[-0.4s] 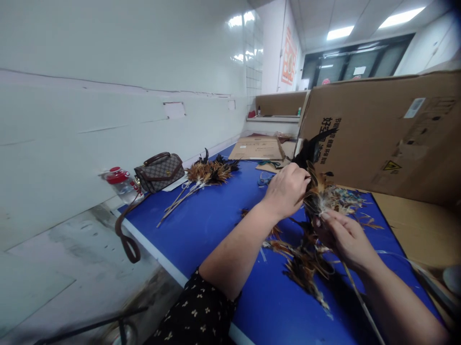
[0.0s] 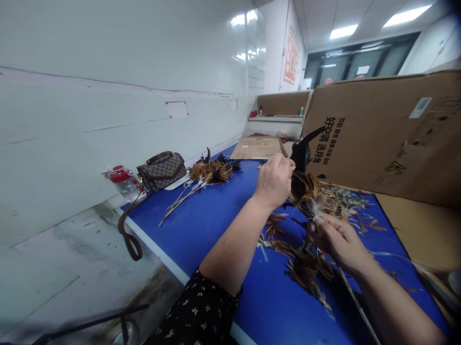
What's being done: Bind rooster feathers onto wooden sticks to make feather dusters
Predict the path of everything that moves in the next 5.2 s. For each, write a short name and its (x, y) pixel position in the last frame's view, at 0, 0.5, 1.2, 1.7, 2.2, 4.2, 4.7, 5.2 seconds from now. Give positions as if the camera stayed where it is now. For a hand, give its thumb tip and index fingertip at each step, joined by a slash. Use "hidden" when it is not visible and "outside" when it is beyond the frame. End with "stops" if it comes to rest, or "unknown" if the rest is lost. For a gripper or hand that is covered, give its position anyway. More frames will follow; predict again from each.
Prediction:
feather duster on a wooden stick: (314, 205) (322, 203) (318, 205) (319, 206) (320, 207) hidden (346, 191) (341, 195)
left hand: (290, 168)/(293, 168) (298, 175)/(301, 175) (313, 191)/(319, 192) (315, 193)/(320, 196) (320, 195)/(328, 195) (314, 176)/(303, 173) (301, 172)/(297, 177) (337, 203)/(335, 220)
right hand: (314, 218)/(314, 235) (320, 212)/(321, 230) stops

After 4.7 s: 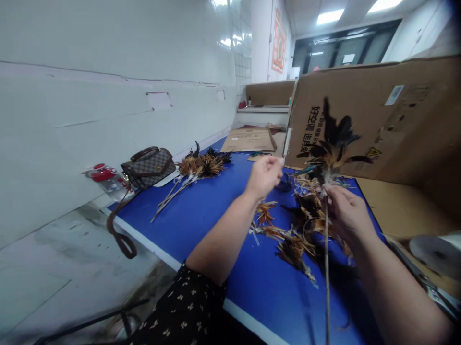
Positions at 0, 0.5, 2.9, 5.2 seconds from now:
feather duster on a wooden stick: (328, 175) (323, 179) (284, 192) (287, 198)
left hand: (287, 160)/(284, 165) (320, 187)/(318, 202) (285, 198)/(283, 207) (289, 206)/(283, 215)

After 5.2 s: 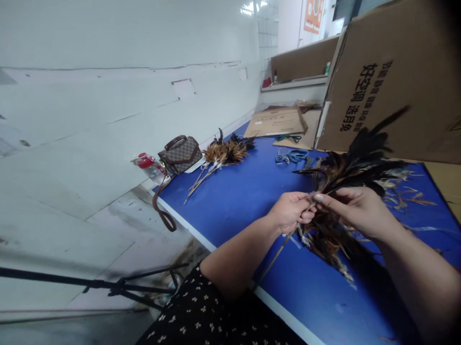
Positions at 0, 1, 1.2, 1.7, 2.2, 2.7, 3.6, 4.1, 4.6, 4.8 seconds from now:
feather duster on a wooden stick: (321, 188) (305, 184) (285, 167) (285, 169) (312, 185) (314, 186) (313, 182) stops
thin white binding string: (425, 229) (425, 229) (297, 192) (297, 193) (423, 228) stops
tuft of dark brown feathers: hidden (321, 218) (321, 218) (309, 218) (330, 186) (328, 187) (330, 176) (326, 177) hidden hidden
left hand: (324, 196)/(316, 206) (303, 191)/(305, 202) (283, 179)/(287, 185) (283, 179)/(289, 181) (313, 193)/(312, 203) (319, 195)/(314, 204) (317, 191)/(310, 201) stops

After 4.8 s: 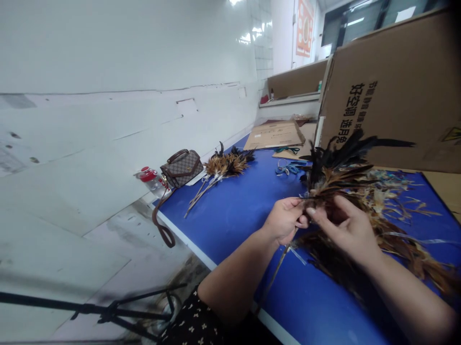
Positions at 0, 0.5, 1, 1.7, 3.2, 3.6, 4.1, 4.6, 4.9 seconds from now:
feather duster on a wooden stick: (311, 196) (314, 197) (315, 197) (319, 198) (306, 193) (319, 198) (318, 200) (316, 198) (288, 181)
thin white binding string: (426, 241) (426, 241) (426, 241) (414, 239) (320, 194) (416, 238) (416, 238) (416, 238) (308, 209)
left hand: (318, 202)/(312, 210) (320, 204)/(314, 213) (322, 209)/(317, 215) (324, 210)/(318, 216) (309, 206)/(309, 207) (320, 216)/(312, 216) (322, 219)/(312, 218) (320, 210)/(314, 218) (294, 193)/(292, 196)
right hand: (308, 211)/(322, 217) (312, 205)/(317, 212) (313, 205)/(320, 209) (314, 203)/(321, 199) (329, 194)/(330, 198) (319, 197)/(322, 206) unknown

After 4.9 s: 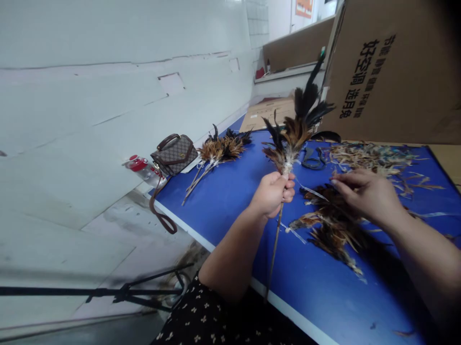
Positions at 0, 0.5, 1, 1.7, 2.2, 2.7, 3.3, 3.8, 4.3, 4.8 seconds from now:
feather duster on a wooden stick: (289, 161) (297, 165) (306, 172) (320, 185) (304, 175) (285, 166) (290, 169) (314, 185) (314, 184) (294, 170)
thin white binding string: (310, 190) (306, 192) (442, 216) (442, 216) (442, 216) (305, 188) (442, 217) (442, 217) (442, 217) (319, 198)
small dark feather tuft: (324, 196) (318, 195) (326, 188) (331, 187) hidden hidden hidden hidden hidden hidden
tuft of golden brown feathers: (306, 221) (306, 221) (306, 221) (306, 221) (306, 221) (306, 221) (306, 208) (337, 190) (336, 179) hidden
left hand: (295, 174)/(293, 178) (301, 178)/(301, 182) (313, 185)/(312, 188) (328, 197)/(321, 203) (308, 185)/(308, 192) (286, 175)/(290, 179) (290, 177)/(294, 182) (317, 194)/(317, 202) (323, 200)/(314, 207) (307, 179)/(300, 186)
right hand: (332, 182)/(329, 181) (317, 199)/(319, 202) (327, 186)/(324, 190) (322, 192)/(326, 188) (351, 167)/(353, 163) (322, 194)/(319, 197) (304, 207)/(302, 211) (327, 189)/(318, 190) (322, 190)/(318, 191) (347, 173)/(342, 177)

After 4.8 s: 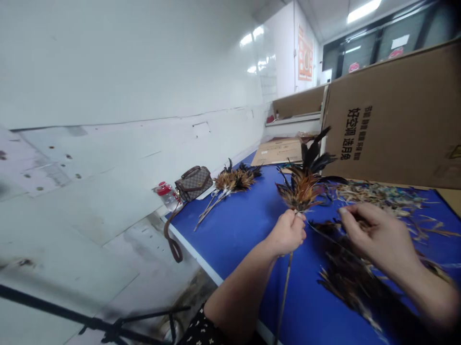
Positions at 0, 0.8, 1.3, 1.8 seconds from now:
feather duster on a wooden stick: (297, 204) (312, 216) (317, 219) (312, 218)
thin white binding string: (321, 233) (448, 263) stops
left hand: (309, 214)/(304, 220) (324, 224)/(317, 228) (328, 236)/(325, 236) (332, 228)/(316, 230)
right hand: (342, 210)/(340, 214) (323, 214)/(327, 226) (319, 219)/(327, 230) (321, 223)/(320, 226)

